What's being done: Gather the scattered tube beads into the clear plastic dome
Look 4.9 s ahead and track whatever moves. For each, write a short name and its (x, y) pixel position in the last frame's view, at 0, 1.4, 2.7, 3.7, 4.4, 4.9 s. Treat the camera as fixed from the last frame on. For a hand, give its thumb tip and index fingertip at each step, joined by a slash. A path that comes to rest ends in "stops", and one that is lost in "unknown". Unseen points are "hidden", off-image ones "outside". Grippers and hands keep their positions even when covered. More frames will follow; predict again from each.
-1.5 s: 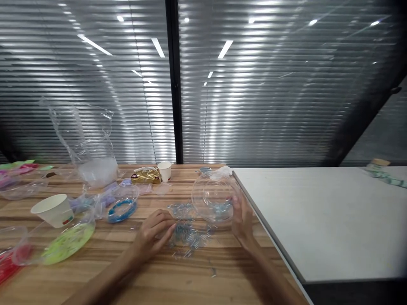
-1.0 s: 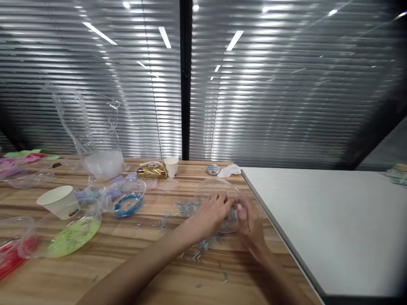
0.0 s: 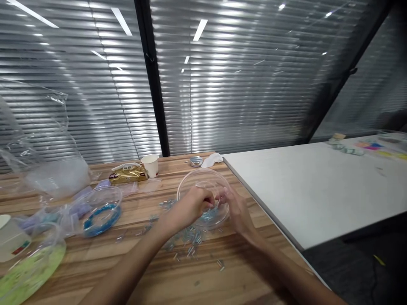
clear plastic dome: (203, 197) (200, 204) hidden (222, 181) (218, 184) (215, 188)
left hand: (207, 204)/(213, 212) (219, 193)/(223, 201) (187, 189)/(190, 185) (191, 201)/(194, 201) (187, 197)/(185, 202) (188, 213)/(186, 216)
right hand: (226, 189)/(216, 195) (222, 194)/(210, 187) unknown

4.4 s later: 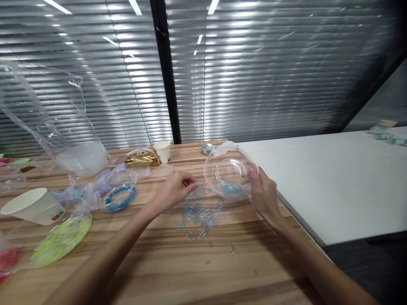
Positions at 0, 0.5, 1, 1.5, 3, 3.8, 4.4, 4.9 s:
left hand: (199, 182)/(197, 187) (199, 197)/(197, 201) (201, 197)/(199, 198) (202, 196)/(201, 198) unknown
right hand: (253, 169)/(242, 169) (250, 171)/(241, 178) (250, 171)/(240, 173) (249, 171)/(240, 169) (247, 172)/(239, 177) stops

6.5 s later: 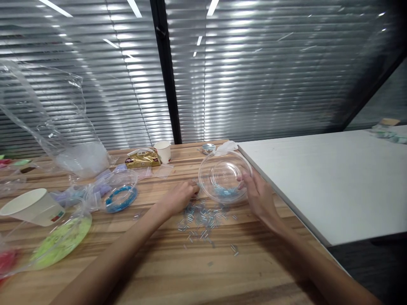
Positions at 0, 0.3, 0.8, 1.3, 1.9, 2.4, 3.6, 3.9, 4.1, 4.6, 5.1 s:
clear plastic dome: (226, 177) (225, 177) (226, 177) (218, 184) (223, 180) (222, 180) (220, 181) stops
left hand: (193, 194)/(195, 199) (193, 194)/(195, 198) (189, 183)/(193, 186) (200, 176)/(201, 181) (186, 182)/(190, 183) (173, 191)/(182, 193) (185, 172)/(189, 176) (200, 176)/(203, 181) (203, 180)/(208, 183) (200, 177)/(205, 178) (185, 173)/(190, 178)
right hand: (245, 172)/(237, 178) (245, 172)/(236, 173) (245, 172)/(237, 175) (237, 178)/(229, 177) (241, 174)/(234, 175) (241, 174)/(233, 173) (239, 176)/(232, 178) (238, 177)/(233, 183) stops

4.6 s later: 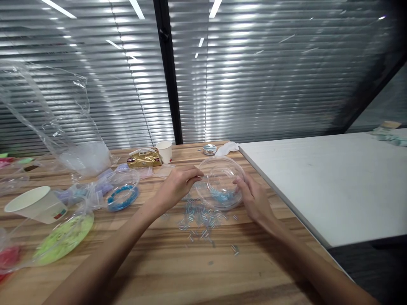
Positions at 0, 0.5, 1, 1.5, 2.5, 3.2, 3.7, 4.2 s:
left hand: (201, 177)/(206, 179) (186, 173)/(191, 178) (176, 190)/(184, 192) (178, 195)/(185, 198) (180, 192)/(187, 197) (187, 170)/(192, 173) (193, 172)/(198, 175) (195, 174)/(199, 176)

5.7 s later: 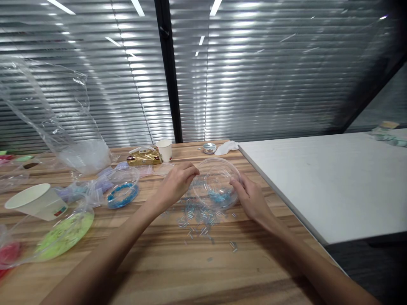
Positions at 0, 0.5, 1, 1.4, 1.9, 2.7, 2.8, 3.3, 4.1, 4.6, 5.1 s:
right hand: (232, 178)/(229, 183) (232, 178)/(229, 184) (232, 178)/(228, 182) (231, 179)/(227, 181) (231, 179)/(226, 175) (231, 180)/(226, 177) (231, 180)/(226, 176) (231, 180)/(226, 176) (232, 179)/(227, 174) (235, 177)/(229, 174) (237, 175)/(233, 178)

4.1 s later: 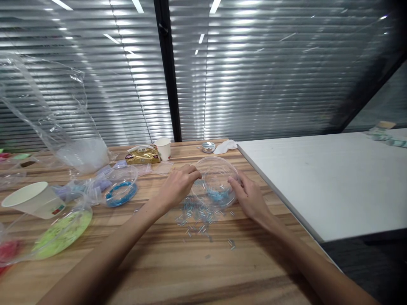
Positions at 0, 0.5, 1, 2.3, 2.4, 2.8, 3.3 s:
left hand: (195, 177)/(201, 179) (196, 170)/(201, 171) (191, 170)/(196, 172) (190, 160)/(193, 154) (200, 168)/(202, 162) (225, 212)/(212, 207) (216, 204)/(212, 202)

